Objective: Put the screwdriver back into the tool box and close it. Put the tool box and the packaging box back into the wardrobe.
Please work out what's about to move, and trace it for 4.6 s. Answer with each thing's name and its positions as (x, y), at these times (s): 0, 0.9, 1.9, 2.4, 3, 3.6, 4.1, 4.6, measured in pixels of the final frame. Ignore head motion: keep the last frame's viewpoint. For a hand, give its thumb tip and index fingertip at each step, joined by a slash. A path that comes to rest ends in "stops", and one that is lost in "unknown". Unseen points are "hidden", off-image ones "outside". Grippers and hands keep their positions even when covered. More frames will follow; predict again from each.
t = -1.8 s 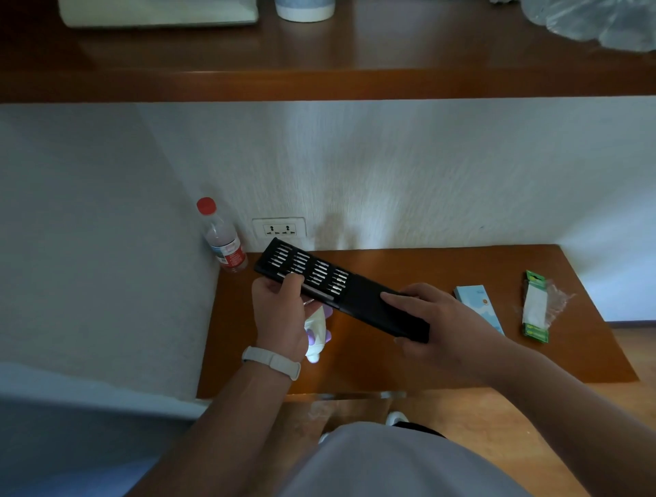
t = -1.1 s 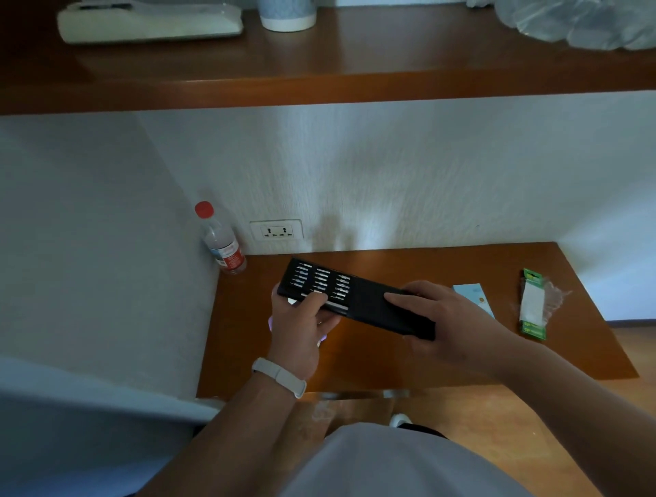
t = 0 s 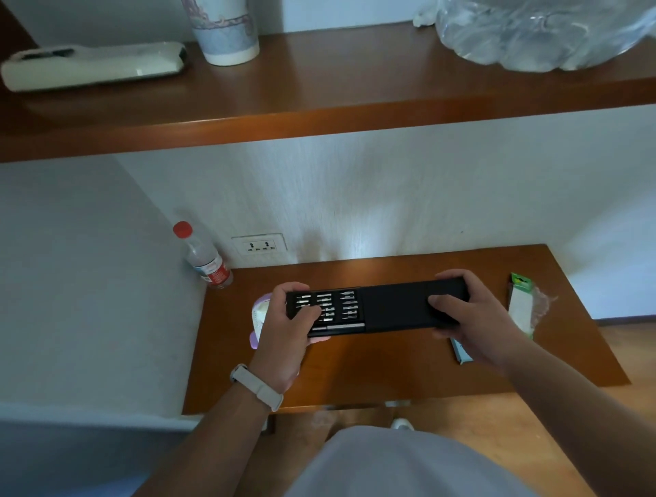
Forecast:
black screwdriver bit case: (377, 307) (391, 289) (378, 287) (401, 287) (419, 319) (429, 328) (423, 331) (420, 334)
green and white battery package: (521, 306) (521, 306) (521, 306) (521, 306) (521, 306) (521, 306) (523, 308) (507, 305)
left hand: (315, 311)/(311, 291) (360, 291)/(339, 274) (374, 289)/(357, 265) (384, 276)/(376, 263) (418, 320)/(420, 304) (424, 327)/(421, 321) (417, 329)/(414, 323) (417, 331)/(406, 323)
right hand: (425, 299)/(432, 282) (423, 279)/(429, 261) (395, 285)/(404, 273) (420, 295)/(424, 300) (429, 341)/(429, 350) (481, 347)/(480, 351) (513, 331)/(538, 334) (498, 330)/(518, 325)

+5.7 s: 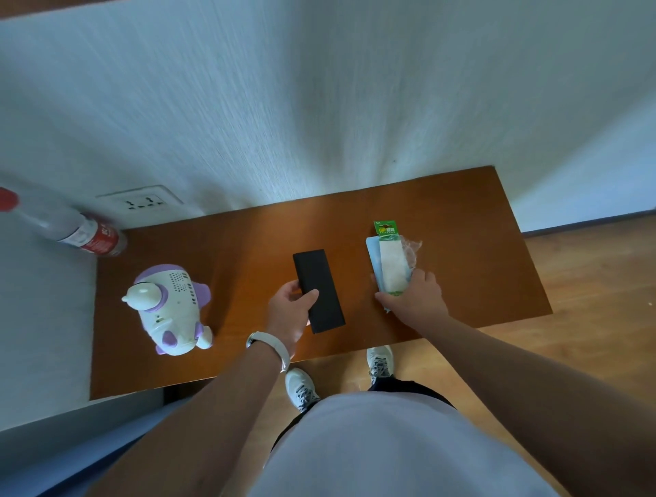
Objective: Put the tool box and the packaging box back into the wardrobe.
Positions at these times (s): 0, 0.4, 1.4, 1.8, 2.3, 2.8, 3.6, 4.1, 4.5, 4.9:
black screwdriver bit case: (319, 290) (317, 289) (344, 281) (367, 266) (403, 266) (533, 337) outside outside outside outside
light blue packaging box: (381, 270) (381, 270) (405, 269) (426, 257) (471, 282) (633, 396) outside outside outside outside
green and white battery package: (393, 260) (385, 259) (405, 256) (429, 242) (489, 266) outside outside outside outside outside
left hand: (313, 290)/(307, 281) (312, 288)/(304, 278) (336, 280)/(328, 272) (359, 267)/(352, 255) (394, 257)/(397, 245) (526, 328)/(531, 313) outside outside outside outside
right hand: (376, 293)/(411, 276) (375, 286)/(415, 276) (400, 288)/(414, 271) (421, 275)/(435, 258) (461, 299)/(480, 287) (616, 416)/(625, 392) outside outside outside outside

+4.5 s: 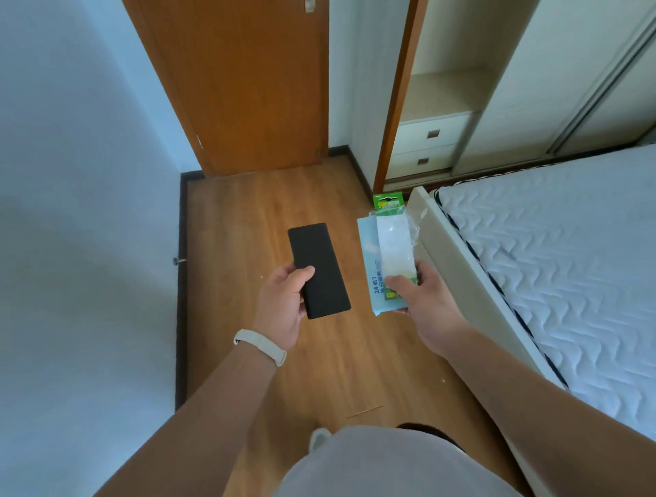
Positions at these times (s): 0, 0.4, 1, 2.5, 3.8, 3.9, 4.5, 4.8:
black screwdriver bit case: (319, 270) (331, 224) (374, 125) (393, 38) (454, 32) (454, 32) (460, 40) (467, 40)
light blue packaging box: (381, 264) (389, 225) (415, 134) (422, 56) (477, 41) (477, 39) (483, 40) (490, 35)
green and white battery package: (395, 245) (402, 209) (427, 123) (433, 47) (488, 36) (489, 34) (492, 35) (497, 29)
left hand: (311, 270)/(313, 260) (323, 221)/(328, 215) (369, 122)/(371, 117) (392, 34)/(394, 34) (453, 26)/(454, 28) (453, 26)/(454, 28) (455, 37)/(458, 35) (465, 38)/(466, 36)
right hand: (384, 277)/(391, 267) (389, 234)/(397, 231) (416, 137)/(421, 137) (420, 58)/(426, 60) (477, 42)/(481, 44) (476, 40)/(481, 42) (483, 41)/(486, 43) (493, 34)/(494, 38)

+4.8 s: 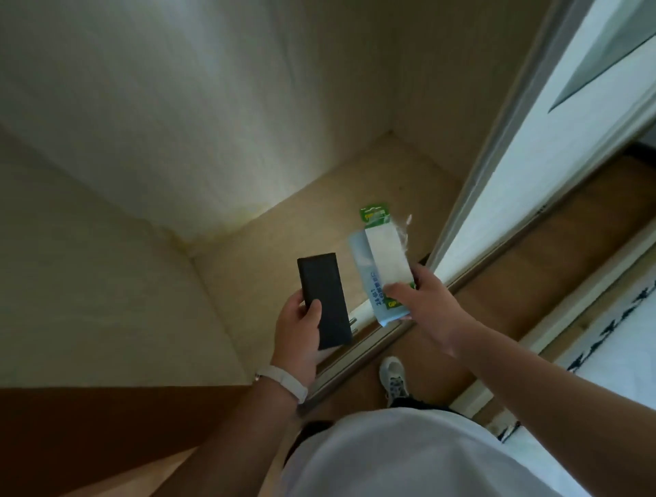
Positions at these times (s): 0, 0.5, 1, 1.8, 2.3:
black screwdriver bit case: (325, 300) (321, 290) (301, 305) (293, 294) (292, 292)
light blue packaging box: (376, 277) (362, 264) (329, 273) (312, 273) (313, 269)
green and white battery package: (387, 254) (368, 242) (332, 257) (315, 261) (316, 257)
left hand: (316, 297)/(319, 286) (315, 291)/(317, 281) (296, 306)/(294, 302) (288, 296)/(286, 291) (286, 291)/(285, 294)
right hand: (384, 287)/(388, 273) (373, 273)/(373, 261) (334, 283)/(339, 274) (318, 279)/(320, 276) (323, 273)/(327, 272)

